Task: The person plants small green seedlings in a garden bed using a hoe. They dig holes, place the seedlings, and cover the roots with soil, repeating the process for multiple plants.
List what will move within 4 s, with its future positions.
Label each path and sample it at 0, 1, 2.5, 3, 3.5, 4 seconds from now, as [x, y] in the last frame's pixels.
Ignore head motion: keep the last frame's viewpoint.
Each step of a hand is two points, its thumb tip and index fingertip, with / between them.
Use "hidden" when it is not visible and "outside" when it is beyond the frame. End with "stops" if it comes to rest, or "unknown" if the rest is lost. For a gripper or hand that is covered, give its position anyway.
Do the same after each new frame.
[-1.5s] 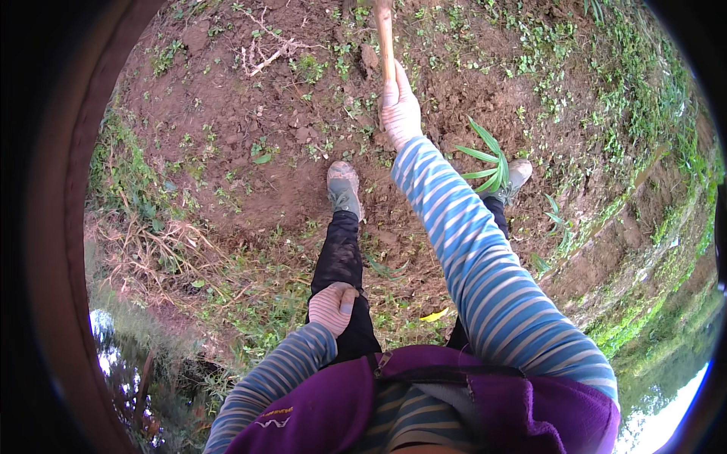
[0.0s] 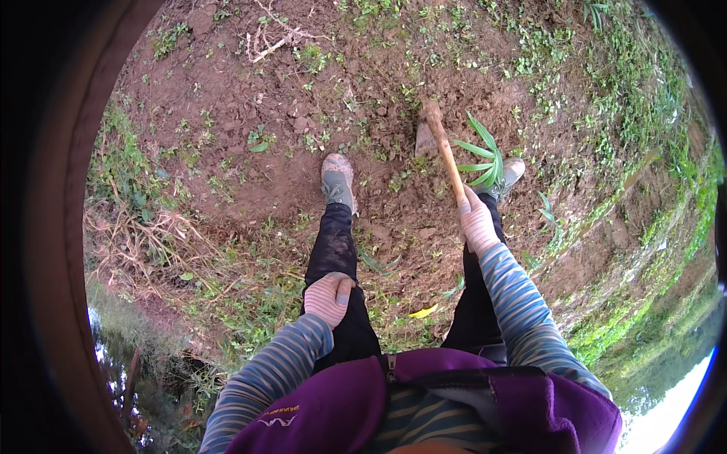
short wooden-handled hoe: [448, 157] [396, 84] [424, 172] [365, 125] [408, 122] [426, 167]
right hand: [457, 193]/[458, 184] [414, 124]/[418, 113] [442, 207]/[445, 189] [379, 163]/[386, 147] [430, 172]/[434, 151] [444, 205]/[447, 184]

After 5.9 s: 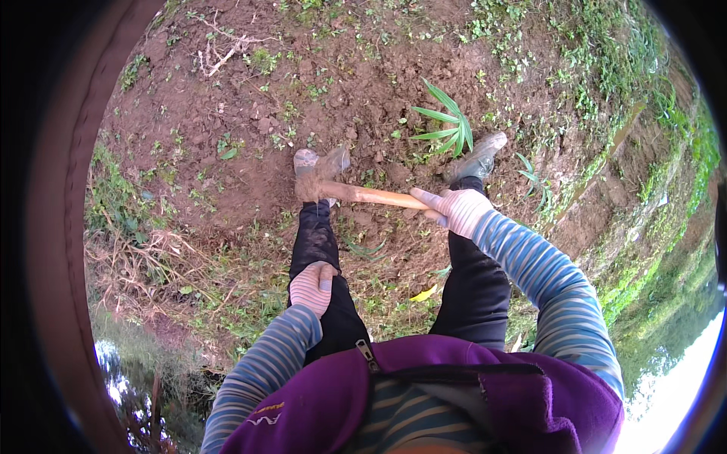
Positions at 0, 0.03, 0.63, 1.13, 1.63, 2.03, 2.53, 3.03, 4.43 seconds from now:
short wooden-handled hoe: [369, 195] [374, 199] [420, 193] [367, 47] [350, 52] [298, 140] [210, 177] [218, 187] [211, 110]
left hand: [329, 267]/[333, 273] [329, 267]/[333, 274] [328, 267]/[332, 274] [321, 264]/[327, 265] [319, 272]/[325, 270] stops
right hand: [439, 211]/[422, 188] [440, 217]/[422, 195] [459, 216]/[453, 197] [371, 86]/[364, 98] [349, 93]/[342, 100] [307, 176]/[309, 186] [261, 183]/[263, 167] [264, 191]/[263, 174] [232, 150]/[240, 157]

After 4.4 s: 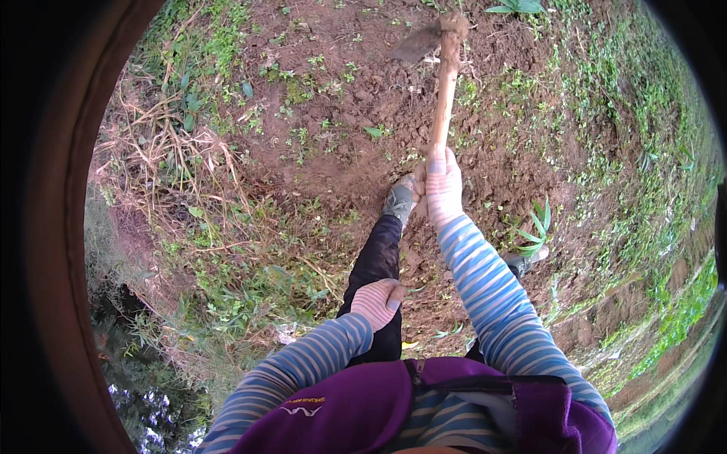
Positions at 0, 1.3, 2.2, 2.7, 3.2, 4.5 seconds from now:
short wooden-handled hoe: [444, 100] [350, 112] [360, 124] [335, 73] [374, 90] [465, 63]
right hand: [440, 148]/[424, 154] [360, 155]/[362, 171] [375, 163]/[378, 186] [353, 91]/[362, 116] [376, 129]/[376, 149] [464, 81]/[437, 96]

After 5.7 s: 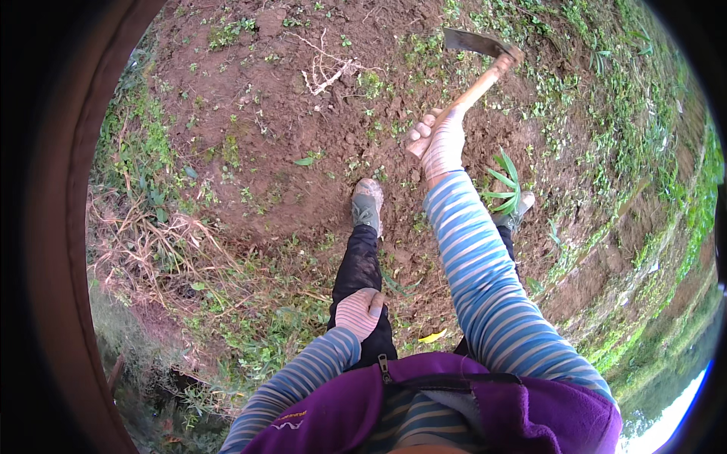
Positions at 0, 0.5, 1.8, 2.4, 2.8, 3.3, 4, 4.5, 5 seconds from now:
short wooden-handled hoe: [477, 89] [469, 92] [398, 132] [402, 165] [489, 237] [527, 223] [584, 273] [576, 320] [584, 265]
left hand: [380, 296]/[378, 299] [377, 293]/[377, 298] [381, 294]/[378, 296] [381, 293]/[377, 297] [365, 254]/[358, 238] [414, 248]/[408, 229] [314, 222]/[307, 207] [285, 249]/[282, 236] [290, 271]/[288, 256]
right hand: [467, 103]/[437, 111] [459, 112]/[432, 123] [403, 154]/[392, 176] [414, 195]/[405, 215] [492, 277]/[477, 293] [518, 272]/[510, 282] [562, 287]/[558, 295] [561, 316]/[557, 323] [539, 323]/[538, 320]

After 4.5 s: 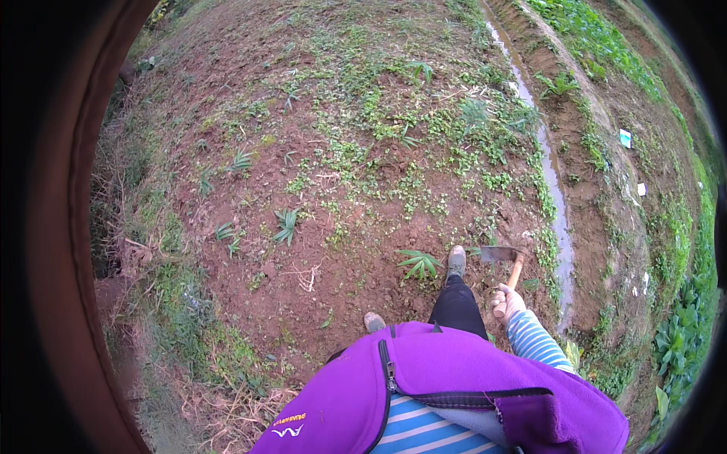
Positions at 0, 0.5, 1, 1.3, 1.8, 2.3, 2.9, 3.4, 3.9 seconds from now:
short wooden-handled hoe: [516, 272] [367, 268] [401, 276] [407, 283] [415, 282] [419, 291] [446, 285] [605, 265] [557, 264]
left hand: [324, 355]/[324, 354] [331, 364]/[331, 362] [339, 369]/[339, 367] [349, 373]/[348, 371] [349, 370]/[348, 366] [292, 336]/[285, 325] [319, 372]/[317, 371] [325, 317]/[326, 315] [339, 366]/[334, 364]
right hand: [501, 283]/[503, 288] [380, 296]/[385, 296] [402, 297]/[406, 297] [414, 306]/[419, 305] [417, 300]/[422, 304] [422, 312]/[426, 313] [445, 309]/[449, 312] [558, 310]/[561, 304] [553, 285]/[553, 292]

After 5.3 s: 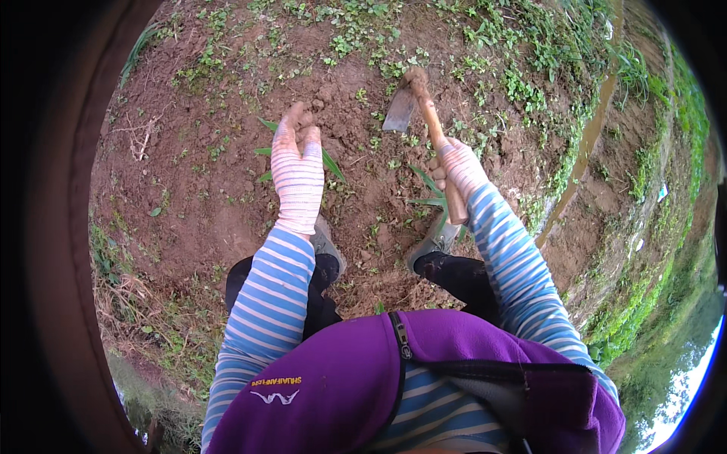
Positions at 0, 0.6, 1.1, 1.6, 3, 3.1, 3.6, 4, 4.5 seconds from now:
short wooden-handled hoe: [433, 123] [462, 88] [448, 88] [439, 99] [385, 165] [385, 162] [426, 144] [516, 80] [487, 72]
left hand: [313, 127]/[299, 103] [315, 66]/[296, 42] [324, 60]/[303, 32] [323, 59]/[300, 31] [290, 55]/[267, 33] [292, 55]/[267, 32] [317, 53]/[292, 26] [328, 53]/[306, 25] [327, 54]/[305, 27]
right hand: [438, 138]/[434, 146] [464, 123]/[454, 122] [453, 117]/[442, 121] [448, 123]/[435, 124] [393, 146]/[384, 161] [392, 155]/[383, 170] [433, 146]/[423, 157] [506, 103]/[488, 96] [482, 94]/[465, 89]

